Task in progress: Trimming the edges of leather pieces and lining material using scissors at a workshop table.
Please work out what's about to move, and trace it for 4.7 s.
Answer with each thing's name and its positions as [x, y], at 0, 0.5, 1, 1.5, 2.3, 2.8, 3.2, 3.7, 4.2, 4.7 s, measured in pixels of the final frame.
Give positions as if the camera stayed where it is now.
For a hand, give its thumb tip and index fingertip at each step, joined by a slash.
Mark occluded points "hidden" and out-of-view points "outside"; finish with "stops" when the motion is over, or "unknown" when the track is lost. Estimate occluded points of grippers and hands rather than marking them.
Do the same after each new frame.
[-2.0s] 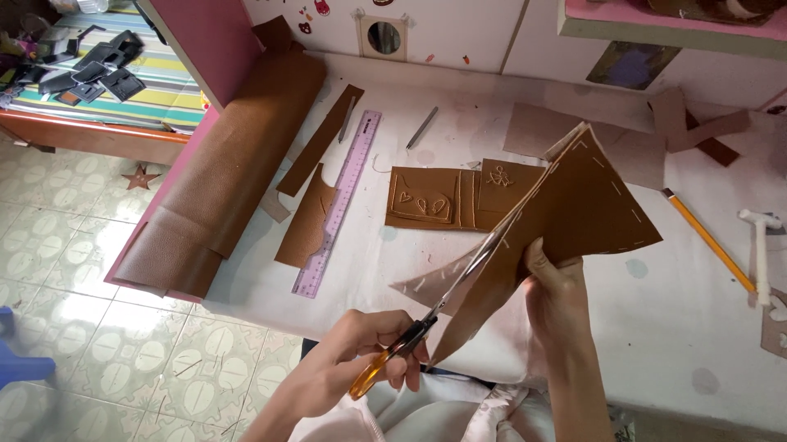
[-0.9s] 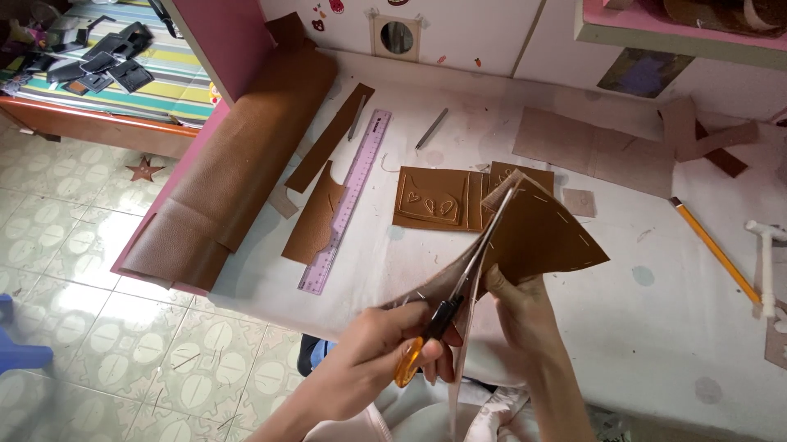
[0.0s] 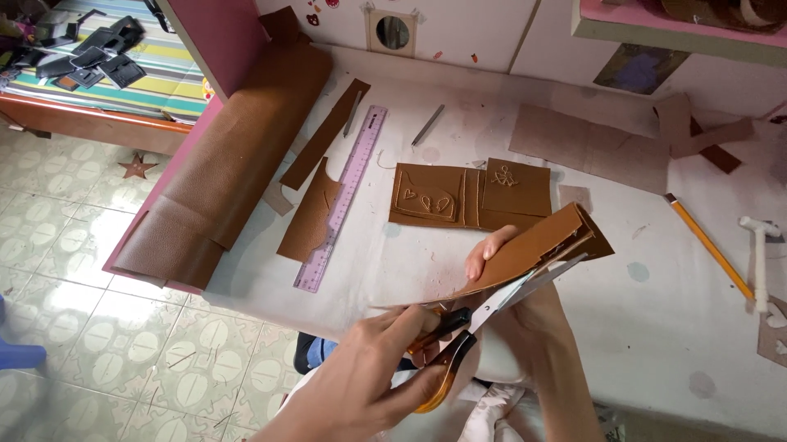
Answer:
orange-handled scissors: [473, 322] [478, 326] [409, 242] [442, 235] [412, 208] [427, 194] [457, 247] [448, 290] [457, 291] [430, 219]
large stitched brown leather piece with beige backing: [523, 255] [543, 251] [561, 227] [493, 277] [523, 288] [489, 267] [505, 291] [486, 286] stops
left hand: [442, 364]/[430, 350] [438, 375]/[428, 359] [469, 336]/[442, 267] [483, 287]/[463, 256] [433, 273]/[420, 255] [418, 230]/[402, 222] [434, 297]/[475, 310] [458, 314]/[435, 335] [466, 313]/[445, 337] [462, 247]/[464, 253]
right hand: [501, 247]/[489, 259] [534, 240]/[511, 234] [561, 231]/[578, 206] [500, 255]/[520, 239] [598, 224]/[581, 245] [578, 235]/[557, 215] [522, 213]/[530, 227] [509, 202]/[525, 232] [508, 201]/[524, 239] [520, 210]/[513, 240]

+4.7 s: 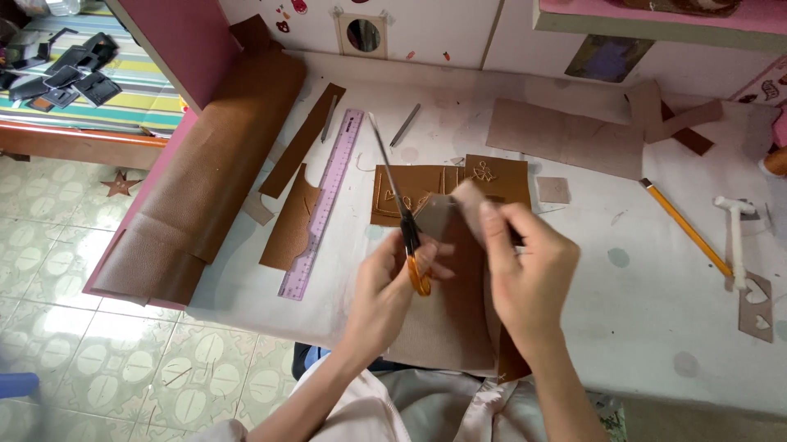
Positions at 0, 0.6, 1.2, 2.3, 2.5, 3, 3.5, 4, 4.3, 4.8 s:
orange-handled scissors: [405, 221] [474, 271] [450, 251] [401, 234] [331, 182] [407, 245] [333, 213] [502, 185] [517, 162] [482, 238]
large stitched brown leather piece with beige backing: [461, 282] [505, 247] [461, 258] [448, 275] [442, 274] [450, 270] [441, 264] [464, 281] [476, 276] [492, 245]
left hand: [438, 248]/[441, 253] [467, 311]/[433, 313] [453, 262]/[449, 251] [370, 268]/[395, 262] [326, 221]/[378, 229] [404, 292]/[423, 291] [387, 246]/[376, 213] [462, 210]/[451, 186] [471, 206]/[454, 181] [495, 284]/[474, 256]
right hand: [490, 207]/[487, 237] [583, 188]/[570, 195] [504, 236]/[500, 243] [511, 250]/[494, 264] [517, 255]/[501, 266] [525, 244]/[512, 261] [541, 244]/[525, 225] [514, 228]/[554, 210] [523, 218]/[538, 245] [548, 186]/[556, 208]

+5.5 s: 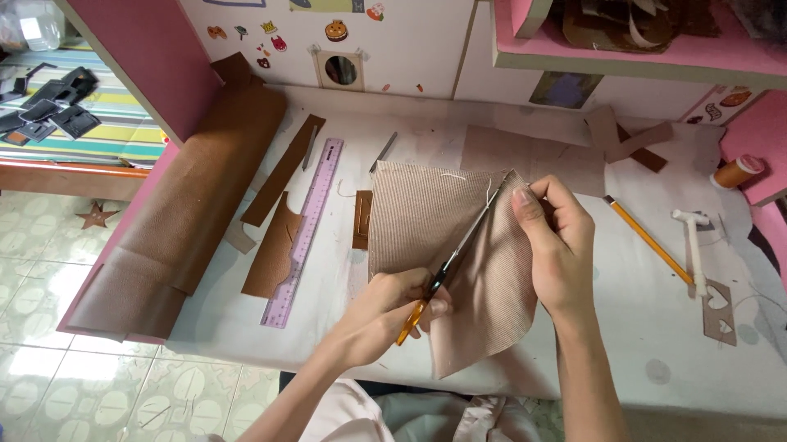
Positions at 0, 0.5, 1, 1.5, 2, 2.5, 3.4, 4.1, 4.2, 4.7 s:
orange-handled scissors: [443, 273] [427, 240] [433, 194] [428, 153] [436, 288] [441, 275] [432, 295] [386, 251] [365, 257] [355, 216]
large stitched brown leather piece with beige backing: [461, 252] [442, 283] [448, 291] [452, 301] [476, 278] [469, 296] [475, 274] [499, 283] [506, 278] [455, 259]
left hand: [443, 301]/[424, 319] [441, 257]/[444, 265] [419, 234]/[400, 207] [419, 193]/[411, 166] [399, 324]/[416, 329] [436, 305]/[423, 317] [426, 329]/[402, 342] [415, 280]/[390, 270] [418, 282]/[376, 258] [409, 255]/[392, 241]
right hand: [520, 190]/[527, 224] [470, 220]/[471, 249] [463, 237]/[475, 244] [465, 264]/[474, 269] [502, 245]/[502, 234] [475, 262]/[477, 242] [507, 240]/[500, 235] [544, 239]/[539, 230] [562, 237]/[547, 231] [524, 261]/[584, 234]

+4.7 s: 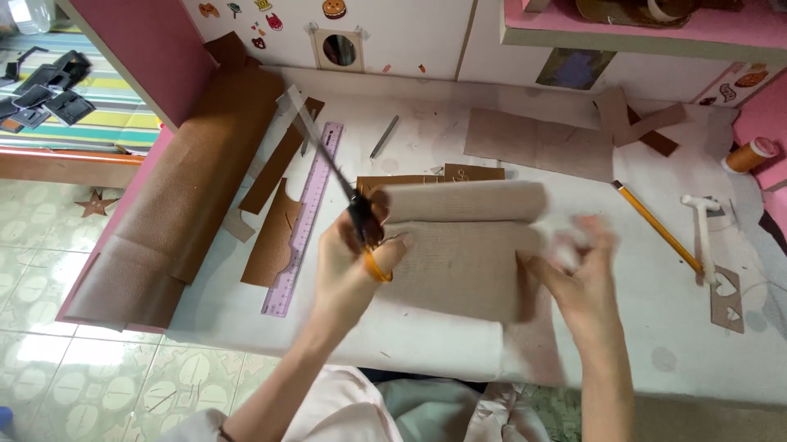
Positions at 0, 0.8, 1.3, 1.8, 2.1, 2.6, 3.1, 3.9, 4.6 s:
orange-handled scissors: [353, 203] [456, 130] [467, 264] [447, 263] [441, 234] [432, 271] [437, 271] [404, 222] [359, 164]
large stitched brown leather piece with beige backing: [457, 246] [477, 254] [482, 229] [482, 235] [469, 253] [477, 241] [476, 240] [476, 232] [472, 278]
left hand: [410, 242]/[392, 228] [466, 205]/[464, 173] [453, 307]/[458, 299] [428, 297]/[423, 307] [429, 268]/[451, 260] [424, 308]/[400, 309] [427, 305]/[416, 316] [425, 246]/[405, 231] [403, 214]/[385, 190]
right hand: [528, 248]/[591, 219] [511, 233]/[565, 241] [526, 192]/[526, 194] [521, 191]/[526, 194] [498, 211]/[499, 211] [523, 192]/[519, 193] [525, 193]/[524, 193] [527, 213]/[558, 220] [500, 262]/[503, 249]

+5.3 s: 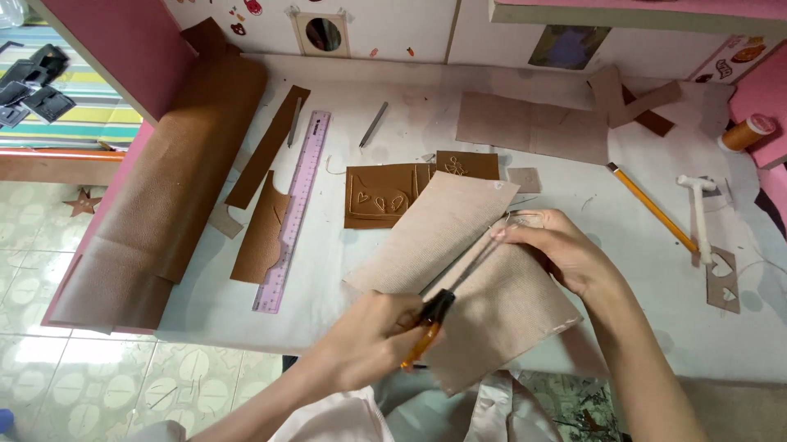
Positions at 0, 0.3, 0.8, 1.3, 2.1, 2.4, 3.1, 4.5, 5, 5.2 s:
orange-handled scissors: [446, 295] [435, 295] [401, 246] [416, 317] [451, 285] [454, 283] [392, 235] [428, 304] [432, 299] [424, 299]
large stitched brown leather piece with beige backing: [465, 273] [466, 276] [458, 307] [457, 283] [458, 249] [461, 262] [463, 278] [468, 272] [462, 273] [459, 277]
left hand: [425, 335]/[419, 350] [411, 331]/[395, 348] [396, 260]/[421, 254] [387, 351]/[360, 357] [429, 326]/[403, 327] [423, 323]/[398, 321] [416, 274]/[391, 252] [394, 337]/[371, 331] [413, 330]/[381, 328] [408, 329]/[372, 328]
right hand: [496, 234]/[487, 235] [494, 239]/[487, 232] [467, 277]/[466, 266] [508, 236]/[525, 248] [508, 261]/[502, 255] [504, 275]/[506, 264] [517, 273]/[521, 251] [523, 220]/[505, 237] [522, 250]/[488, 243] [500, 272]/[488, 256]

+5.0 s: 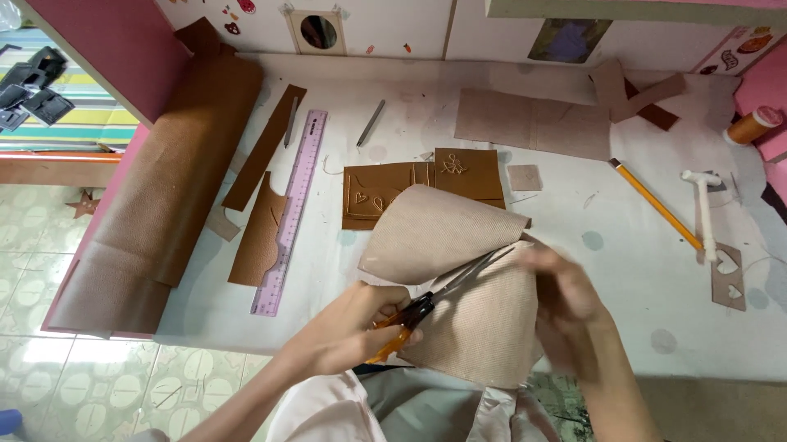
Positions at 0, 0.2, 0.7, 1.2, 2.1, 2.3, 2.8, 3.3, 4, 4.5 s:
orange-handled scissors: [430, 301] [422, 300] [428, 298] [418, 254] [433, 290] [426, 310] [426, 304] [444, 307] [407, 298] [416, 296]
large stitched brown leather piece with beige backing: [461, 273] [458, 277] [450, 291] [449, 297] [478, 270] [481, 269] [474, 285] [454, 307] [468, 282] [463, 288]
left hand: [411, 332]/[379, 331] [406, 331]/[370, 331] [413, 328]/[384, 332] [402, 291]/[402, 289] [400, 320]/[401, 310] [386, 341]/[363, 333] [395, 336]/[366, 327] [406, 327]/[402, 351] [361, 328]/[343, 322] [373, 325]/[354, 321]
right hand: [522, 250]/[488, 242] [500, 272]/[488, 255] [477, 290]/[458, 257] [458, 303]/[443, 273] [490, 250]/[484, 249] [492, 233]/[511, 263] [493, 237]/[489, 256] [473, 242]/[462, 254] [493, 228]/[487, 261] [478, 232]/[471, 259]

